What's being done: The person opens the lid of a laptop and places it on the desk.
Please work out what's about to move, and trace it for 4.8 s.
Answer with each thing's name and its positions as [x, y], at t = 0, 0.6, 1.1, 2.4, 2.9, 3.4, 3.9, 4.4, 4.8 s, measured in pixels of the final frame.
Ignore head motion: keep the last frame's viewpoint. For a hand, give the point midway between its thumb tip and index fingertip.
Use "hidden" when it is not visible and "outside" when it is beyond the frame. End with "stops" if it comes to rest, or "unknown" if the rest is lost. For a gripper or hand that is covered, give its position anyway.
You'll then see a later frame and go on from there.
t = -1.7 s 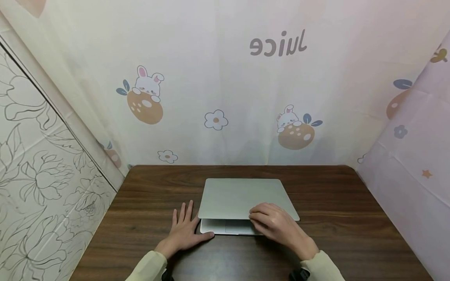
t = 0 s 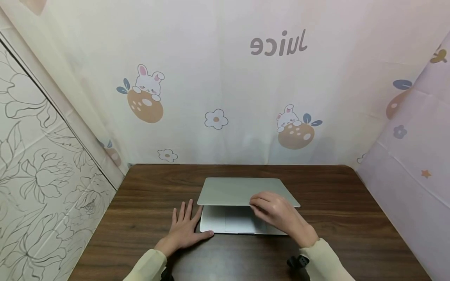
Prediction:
right hand: [257, 207] [257, 203] [257, 201] [257, 202] [257, 203] [259, 203] [259, 198] [258, 192] [259, 189]

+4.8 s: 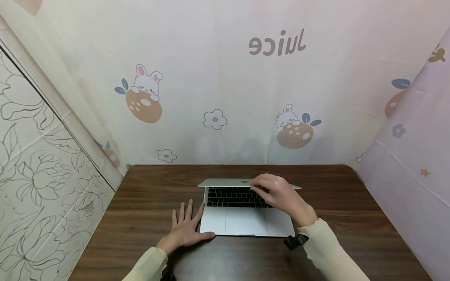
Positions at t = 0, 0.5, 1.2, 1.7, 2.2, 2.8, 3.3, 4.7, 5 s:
silver laptop: [247, 201] [246, 201] [246, 201] [246, 199] [246, 198] [247, 196] [247, 195] [247, 192] [247, 192]
right hand: [258, 189] [258, 186] [257, 179] [257, 172] [257, 165] [256, 161] [256, 158] [255, 150] [255, 149]

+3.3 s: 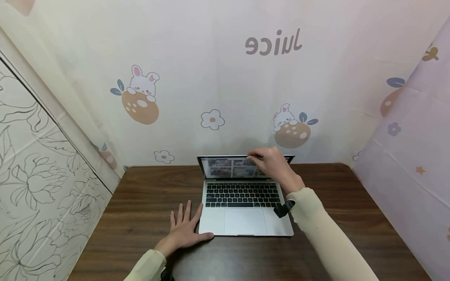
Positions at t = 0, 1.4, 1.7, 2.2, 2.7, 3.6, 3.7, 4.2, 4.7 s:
right hand: [254, 158] [253, 150] [253, 148] [253, 147] [252, 145] [251, 142] [251, 141] stops

